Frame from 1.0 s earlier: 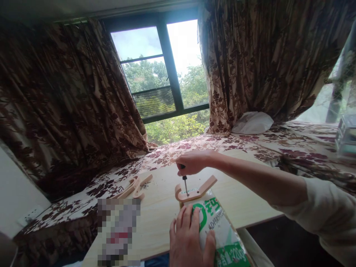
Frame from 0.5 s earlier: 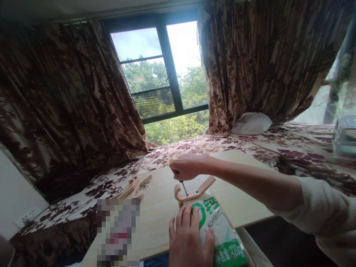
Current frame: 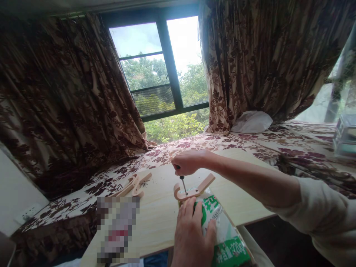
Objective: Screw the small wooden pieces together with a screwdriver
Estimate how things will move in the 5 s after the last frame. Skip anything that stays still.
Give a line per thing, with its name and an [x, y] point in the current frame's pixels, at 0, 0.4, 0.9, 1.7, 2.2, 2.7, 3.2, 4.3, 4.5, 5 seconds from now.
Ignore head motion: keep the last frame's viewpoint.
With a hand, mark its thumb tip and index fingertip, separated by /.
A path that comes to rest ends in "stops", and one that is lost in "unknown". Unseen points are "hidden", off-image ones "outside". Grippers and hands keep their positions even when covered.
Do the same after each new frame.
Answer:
left hand: [209, 220]/[201, 202] [209, 220]/[203, 203] [202, 221]/[197, 202] [199, 207]/[187, 192] [197, 208]/[187, 191] [197, 207]/[187, 192] [196, 208]/[187, 192] [198, 207]/[188, 192] [204, 207]/[192, 193] [209, 209]/[195, 195]

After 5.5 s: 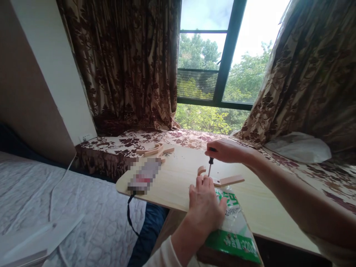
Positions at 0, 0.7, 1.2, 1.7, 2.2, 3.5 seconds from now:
left hand: [225, 197]/[213, 180] [223, 195]/[212, 178] [223, 194]/[211, 177] [223, 195]/[211, 178] [222, 194]/[211, 178] [219, 193]/[210, 176]

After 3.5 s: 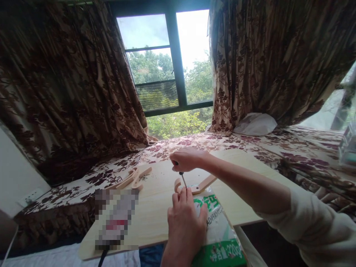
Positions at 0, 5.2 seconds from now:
black-handled screwdriver: [181, 173] [183, 152]
right hand: [176, 170]/[175, 164] [179, 155]/[184, 156]

